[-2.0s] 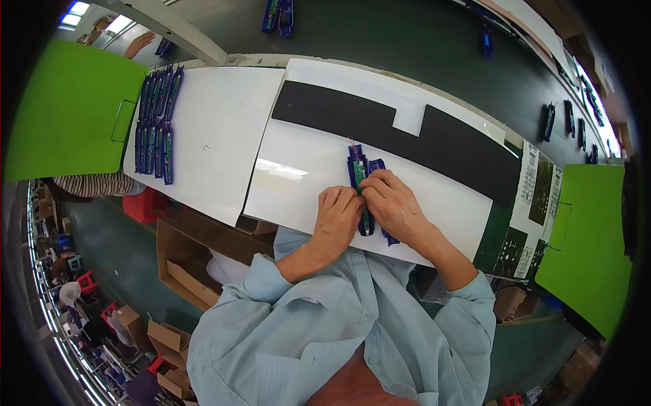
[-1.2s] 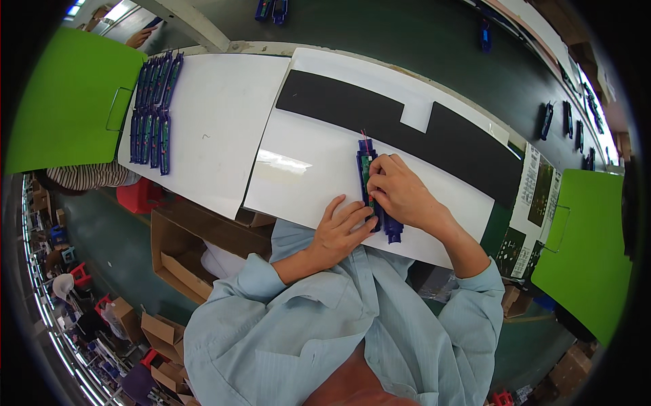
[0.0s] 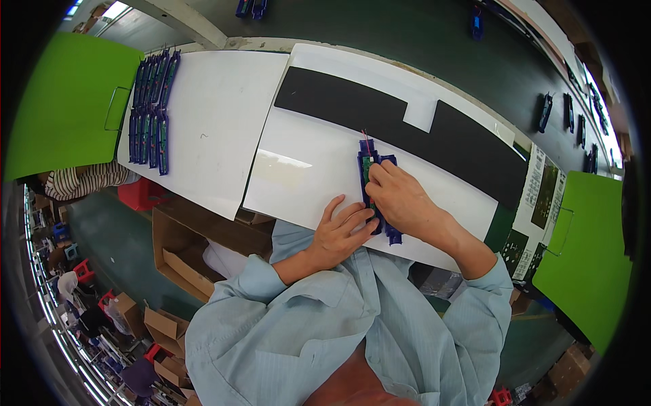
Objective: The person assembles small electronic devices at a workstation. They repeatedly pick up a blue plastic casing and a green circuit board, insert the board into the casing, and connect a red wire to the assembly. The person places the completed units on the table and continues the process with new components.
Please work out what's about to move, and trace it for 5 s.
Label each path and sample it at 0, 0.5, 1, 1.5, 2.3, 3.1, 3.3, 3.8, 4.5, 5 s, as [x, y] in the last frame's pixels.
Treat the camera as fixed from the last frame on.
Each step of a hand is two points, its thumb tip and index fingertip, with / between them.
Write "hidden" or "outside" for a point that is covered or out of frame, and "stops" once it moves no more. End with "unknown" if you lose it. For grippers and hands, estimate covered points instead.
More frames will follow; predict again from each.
blue casing with green circuit board: [370, 186] [369, 186] [373, 184] [406, 28] [387, 11] stops
blue casing with battery: [392, 200] [392, 200] [395, 200] [421, 42] [415, 23] stops
blue casing with green circuit board: [544, 113] [544, 113] [544, 113] [544, 113] [546, 91] [397, 183] [384, 187] [377, 190] [377, 190] [374, 185]
blue casing with battery: [477, 23] [477, 23] [477, 23] [477, 23] [528, 78] [426, 184] [414, 198] [398, 197] stops
small black foam pad: hidden hidden hidden hidden hidden hidden hidden hidden [428, 150] [396, 212]
left hand: [366, 236]/[375, 222] [368, 237]/[376, 222] [368, 234]/[376, 220] [395, 75]/[401, 67] [408, 140]/[416, 132] [395, 189]/[402, 168] [384, 191]/[389, 170] [392, 133]/[399, 102] [375, 171]/[383, 148] [372, 243]/[390, 236]
right hand: [378, 202]/[377, 196] [380, 203]/[378, 200] [393, 223]/[406, 179] [407, 56]/[411, 53] [526, 99]/[537, 100] [401, 215]/[425, 190] [388, 233]/[425, 203] [407, 114]/[413, 106] [430, 150]/[433, 147] [401, 208]/[405, 204]

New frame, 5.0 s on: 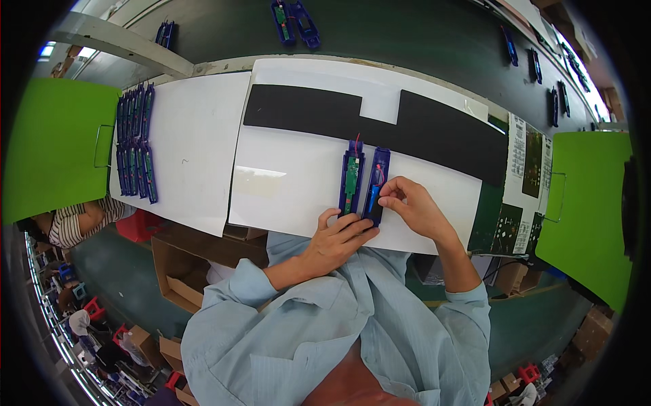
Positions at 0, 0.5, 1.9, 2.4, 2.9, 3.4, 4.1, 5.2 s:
blue casing with green circuit board: [351, 183] [351, 181] [350, 187] [351, 186] [351, 186] [350, 185] [344, 30] [319, 19]
blue casing with battery: [376, 188] [377, 188] [364, 194] [366, 197] [365, 195] [364, 197] [361, 41] [336, 22]
blue casing with green circuit board: [553, 107] [553, 107] [553, 107] [553, 107] [553, 107] [553, 107] [553, 107] [442, 65]
blue casing with battery: [510, 46] [510, 46] [510, 46] [510, 46] [510, 46] [510, 46] [510, 46] [439, 59]
left hand: [358, 241]/[374, 231] [360, 242]/[373, 231] [344, 208]/[346, 202] [353, 240]/[351, 218] [353, 240]/[351, 221] [354, 240]/[350, 220] [355, 73]/[355, 59] [372, 128]/[364, 103]
right hand: [380, 201]/[384, 196] [377, 180]/[381, 175] [356, 198]/[353, 194] [355, 197]/[357, 195] [354, 199]/[355, 196] [359, 205]/[354, 192] [378, 56]/[381, 32] [440, 97]/[450, 89]

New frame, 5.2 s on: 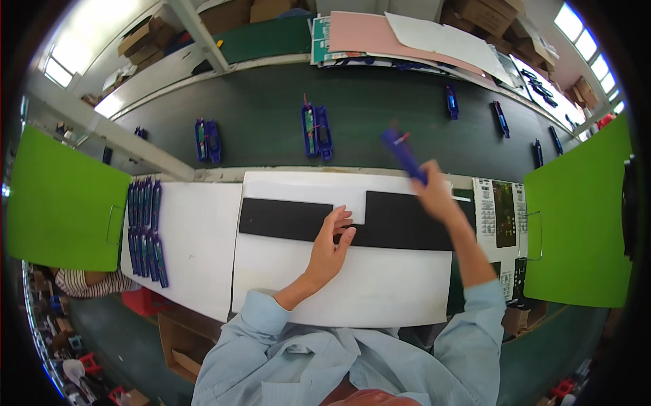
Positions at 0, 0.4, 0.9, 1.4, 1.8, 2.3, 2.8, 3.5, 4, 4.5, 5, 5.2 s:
blue casing with green circuit board: [407, 157] [317, 274] [322, 281] [322, 281] [322, 281] [326, 277] [327, 276] [322, 283] stops
blue casing with battery: [402, 154] [361, 264] [340, 281] [340, 281] [340, 281] [342, 277] [342, 280] [344, 286] stops
small black foam pad: hidden hidden hidden [341, 207] [349, 282] [342, 293] [341, 291] hidden hidden hidden hidden hidden
left hand: [348, 229]/[341, 208] [324, 269]/[309, 246] [327, 246]/[321, 222] [334, 235]/[327, 209] [334, 306]/[337, 293] [339, 323]/[347, 312] [336, 319]/[342, 311] [325, 284]/[325, 277] stops
right hand: [410, 185]/[420, 174] [365, 296]/[377, 268] [350, 238]/[352, 225] [338, 205]/[345, 198] [355, 275]/[358, 270] [345, 288]/[349, 283] [333, 271]/[338, 266] [336, 280]/[338, 275] [334, 284]/[336, 277] stops

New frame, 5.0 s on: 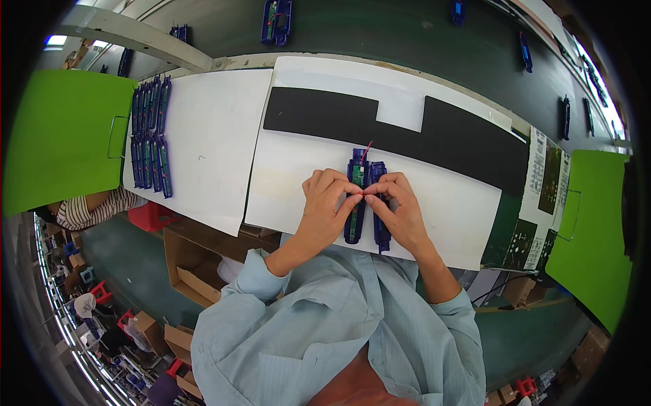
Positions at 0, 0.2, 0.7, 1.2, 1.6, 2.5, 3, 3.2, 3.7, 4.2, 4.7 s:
blue casing with green circuit board: [356, 196] [356, 196] [353, 195] [359, 198] [362, 198] [358, 193] [382, 61] [414, 51] outside [429, 8] [382, 0]
blue casing with battery: [379, 206] [380, 206] [375, 205] [378, 206] [378, 207] [377, 203] [408, 78] [437, 48] outside [445, 11] [402, 8]
blue casing with battery: [458, 10] [458, 10] [458, 10] [458, 10] [458, 10] [458, 10] [458, 10] [458, 10] [458, 10] [458, 10] outside
black foam pad sheet on white backing: [395, 138] [395, 138] [395, 138] [395, 138] [395, 138] [395, 138] [421, 49] [405, 40] [408, 53] [405, 55] [419, 88]
small black foam pad: hidden hidden hidden hidden hidden [375, 219] [404, 88] [438, 67] [451, 12] hidden hidden
left hand: [360, 199]/[358, 193] [359, 200]/[359, 193] [352, 221]/[353, 210] [365, 247]/[362, 227] [363, 251]/[361, 232] [355, 250]/[357, 231] [381, 86]/[380, 78] [365, 11]/[367, 1] [371, 54]/[371, 27] [386, 35]/[381, 17] [370, 106]/[392, 67]
right hand: [368, 200]/[369, 193] [368, 200]/[369, 194] [364, 208]/[362, 202] [365, 209]/[365, 205] [365, 209]/[366, 207] [370, 243]/[376, 202] [414, 102]/[397, 77] [443, 86]/[422, 59] [452, 28]/outside [444, 37]/[449, 21] outside

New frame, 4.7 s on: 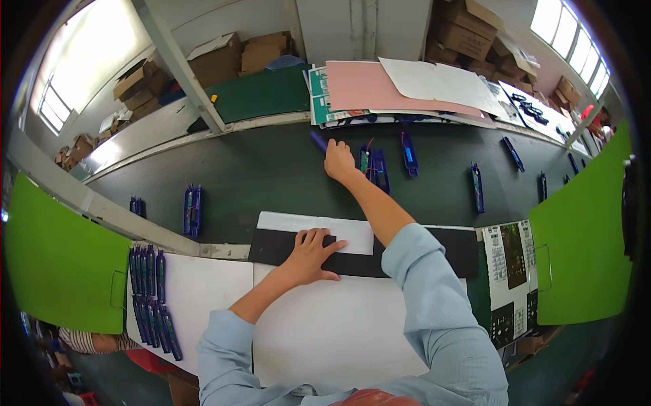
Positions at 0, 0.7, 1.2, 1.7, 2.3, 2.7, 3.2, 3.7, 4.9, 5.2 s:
blue casing with green circuit board: [477, 188] [477, 188] [477, 188] [477, 188] [477, 188] [477, 188] [477, 188] [477, 188] [342, 362] [341, 363]
blue casing with battery: [322, 144] [428, 170] [506, 255] [510, 260] [416, 311] [417, 341] [400, 323] [386, 341] [382, 348] [382, 348]
blue casing with battery: [409, 153] [446, 170] [509, 251] [513, 256] [509, 269] stops
black foam pad sheet on white backing: [364, 263] [366, 318] [369, 382] [383, 388] [367, 388] [367, 388] [367, 388] [372, 333] [364, 311] [364, 311]
left hand: [331, 281]/[340, 244] [333, 349]/[341, 314] [341, 398]/[355, 370] [358, 390]/[366, 359] [273, 392]/[255, 370] [236, 394]/[232, 381] [259, 367]/[250, 352] [329, 326]/[327, 306] [351, 359]/[343, 339] [339, 325]/[334, 306]
right hand: [320, 160]/[330, 146] [433, 186]/[436, 172] [507, 265]/[514, 256] [507, 264]/[516, 255] [412, 318]/[425, 304] [409, 353]/[421, 325] [396, 333]/[405, 314] [371, 358]/[397, 329] [379, 351]/[379, 347] [345, 295]/[347, 288]

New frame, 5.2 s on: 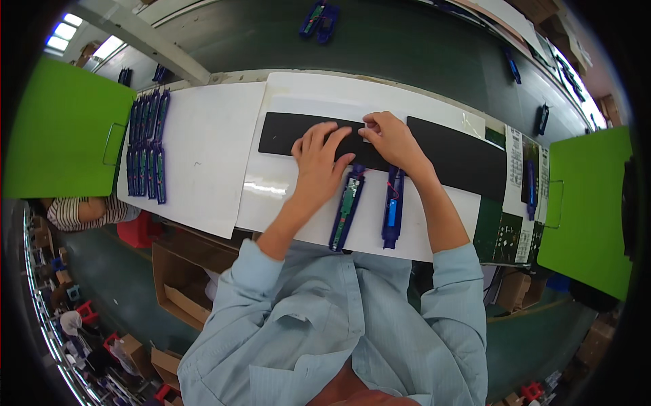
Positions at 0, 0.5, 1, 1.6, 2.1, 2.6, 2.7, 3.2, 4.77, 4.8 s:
blue casing with battery: [393, 207] [393, 207] [390, 203] [391, 204] [371, 214] [366, 220] [366, 221] [360, 223] [364, 226] [364, 226]
small black foam pad: hidden [360, 131] [394, 220] [391, 219] [367, 227] [365, 230] [365, 231] hidden hidden hidden
left hand: [351, 162]/[351, 135] [348, 154]/[343, 128] [375, 261]/[392, 246] [378, 258]/[394, 244] [358, 263]/[370, 250] [358, 212]/[356, 206] [359, 216]/[355, 211] [337, 227]/[339, 218] [340, 236]/[339, 222] [341, 241]/[339, 225]
right hand: [365, 130]/[368, 124] [365, 129]/[370, 123] [396, 212]/[398, 207] [392, 213]/[395, 206] [371, 208]/[374, 201] [366, 213]/[369, 207] [364, 214]/[367, 207] [351, 218]/[350, 210] stops

